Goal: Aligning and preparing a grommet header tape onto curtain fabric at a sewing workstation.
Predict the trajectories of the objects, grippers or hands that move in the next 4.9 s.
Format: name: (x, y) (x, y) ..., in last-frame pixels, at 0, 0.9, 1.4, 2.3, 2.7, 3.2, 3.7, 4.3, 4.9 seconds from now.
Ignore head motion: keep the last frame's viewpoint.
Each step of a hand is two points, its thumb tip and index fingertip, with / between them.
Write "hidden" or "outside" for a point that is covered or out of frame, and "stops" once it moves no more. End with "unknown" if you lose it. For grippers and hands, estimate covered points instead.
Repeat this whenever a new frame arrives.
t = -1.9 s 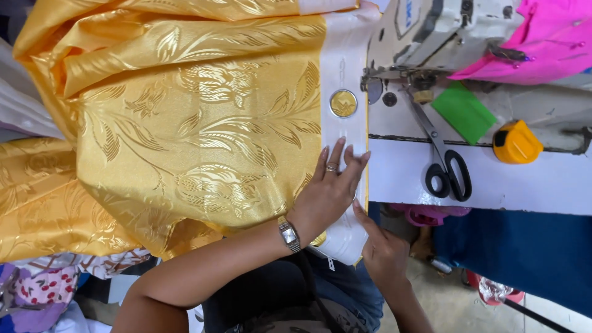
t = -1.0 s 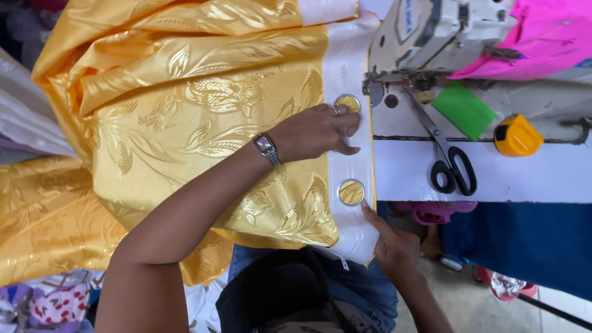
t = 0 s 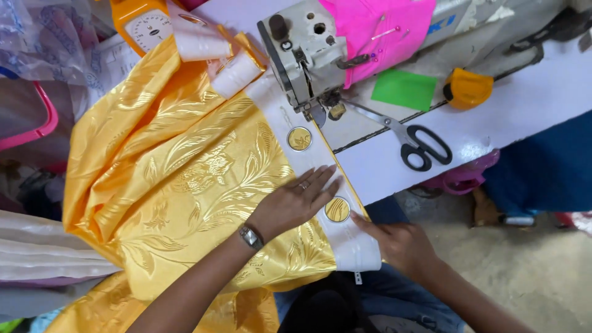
gold patterned curtain fabric: (190, 176) (187, 198) (185, 195) (187, 190) (190, 187) (195, 186) (178, 195) (176, 192) (191, 206)
white grommet header tape: (312, 162) (307, 149) (303, 143) (314, 158) (315, 162) (315, 158) (308, 156) (308, 156) (313, 166)
left hand: (314, 191)/(339, 180) (314, 182)/(326, 164) (307, 173)/(320, 156) (301, 158)/(315, 140) (298, 155)/(313, 140) (295, 150)/(310, 136) (258, 177)/(267, 139) (145, 210)/(113, 192) (318, 234)/(355, 224)
right hand: (384, 234)/(355, 218) (369, 216)/(354, 202) (373, 203)/(344, 193) (365, 188)/(337, 174) (367, 188)/(335, 173) (360, 181)/(331, 167) (355, 184)/(340, 156) (365, 243)/(368, 222) (386, 265)/(382, 250)

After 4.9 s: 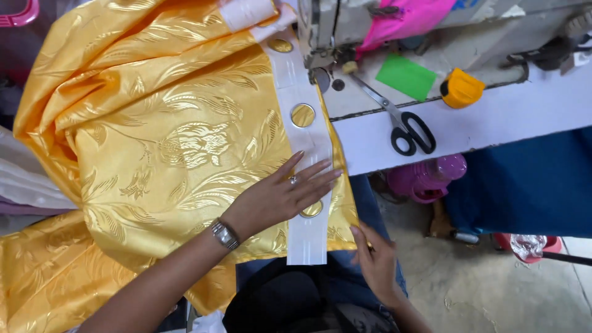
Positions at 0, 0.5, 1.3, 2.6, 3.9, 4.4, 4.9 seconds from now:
gold patterned curtain fabric: (176, 134) (180, 134) (178, 138) (183, 154) (186, 165) (193, 158) (187, 155)
white grommet header tape: (305, 130) (304, 132) (304, 131) (312, 155) (318, 164) (316, 168) (314, 167)
left hand: (298, 191)/(337, 184) (301, 188)/(317, 173) (283, 179)/(295, 166) (312, 220)/(346, 213) (307, 251)/(336, 238) (338, 258)/(335, 241) (338, 258)/(328, 234)
right hand: (353, 235)/(352, 222) (343, 239)/(342, 231) (359, 245)/(361, 233) (359, 262)/(355, 253) (358, 253)/(359, 249) (356, 253)/(364, 226) (358, 239)/(348, 243)

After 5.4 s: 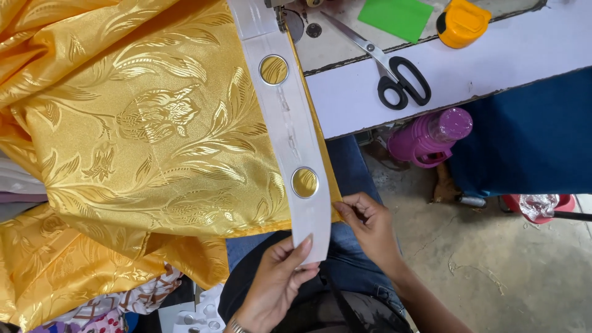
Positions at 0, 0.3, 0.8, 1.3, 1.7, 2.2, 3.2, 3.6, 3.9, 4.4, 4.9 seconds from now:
gold patterned curtain fabric: (143, 111) (143, 110) (148, 113) (152, 110) (156, 107) (148, 108) (128, 112) (124, 111) (125, 105) (129, 105) (130, 93)
white grommet header tape: (289, 125) (284, 123) (293, 124) (292, 124) (293, 123) (293, 122) (286, 119) (287, 127) (286, 121) (287, 113) (281, 100)
left hand: (308, 243)/(318, 241) (306, 258)/(304, 250) (330, 235)/(329, 229) (333, 233)/(329, 233) (333, 233)/(328, 231) (334, 198)/(345, 192) (344, 206)/(336, 206) (296, 96)/(289, 52) (295, 93)/(291, 50) (288, 79)/(282, 49) (279, 63)/(275, 35)
right hand: (339, 207)/(335, 206) (339, 206)/(340, 209) (344, 210)/(338, 204) (349, 214)/(343, 202) (342, 218)/(341, 208) (343, 215)/(357, 189) (337, 213)/(337, 217) (334, 207)/(333, 210) (341, 204)/(343, 206) (333, 204)/(346, 205) (327, 188)/(336, 190)

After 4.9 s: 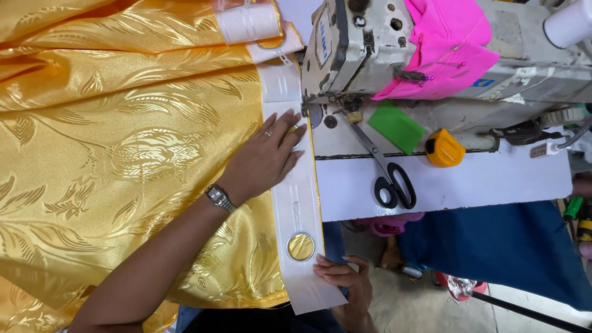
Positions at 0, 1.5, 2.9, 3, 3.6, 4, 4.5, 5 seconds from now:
gold patterned curtain fabric: (143, 148) (120, 127) (124, 128) (124, 134) (122, 148) (119, 153) (121, 142) (115, 133)
white grommet header tape: (296, 185) (289, 152) (294, 157) (293, 155) (290, 155) (288, 149) (287, 135) (285, 125)
left hand: (303, 152)/(304, 127) (76, 181)/(12, 164) (305, 191)/(315, 151) (303, 187)/(314, 152) (295, 193)/(316, 174) (294, 190)/(310, 170) (293, 176)/(307, 156) (290, 165)/(304, 144)
right hand: (324, 279)/(331, 282) (321, 234)/(321, 236) (323, 242)/(319, 245) (324, 240)/(317, 244) (318, 241)/(314, 240) (315, 241)/(316, 241) (319, 223)/(314, 222) (322, 214)/(311, 215)

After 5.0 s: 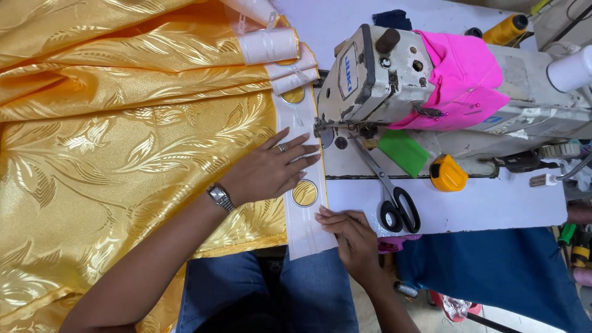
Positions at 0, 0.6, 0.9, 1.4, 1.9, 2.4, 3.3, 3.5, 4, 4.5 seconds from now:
gold patterned curtain fabric: (139, 139) (140, 139) (143, 137) (144, 125) (147, 110) (153, 93) (157, 73) (157, 70) (160, 66) (155, 71)
white grommet header tape: (300, 139) (300, 138) (299, 132) (298, 114) (298, 101) (302, 92) (304, 92) (303, 90) (303, 84) (303, 81)
left hand: (303, 176)/(317, 157) (296, 177)/(312, 158) (297, 172)/(312, 151) (296, 155)/(310, 137) (304, 147)/(310, 122) (296, 129)/(309, 107) (297, 106)/(309, 89) (297, 101)/(309, 85) (297, 93)/(308, 80) (295, 89)/(307, 73)
right hand: (331, 226)/(322, 226) (320, 228)/(317, 220) (322, 222)/(317, 216) (329, 204)/(313, 201) (329, 187)/(316, 183) (323, 166)/(314, 165) (324, 162)/(314, 154) (325, 160)/(314, 152) (325, 159)/(314, 152) (329, 156)/(315, 149)

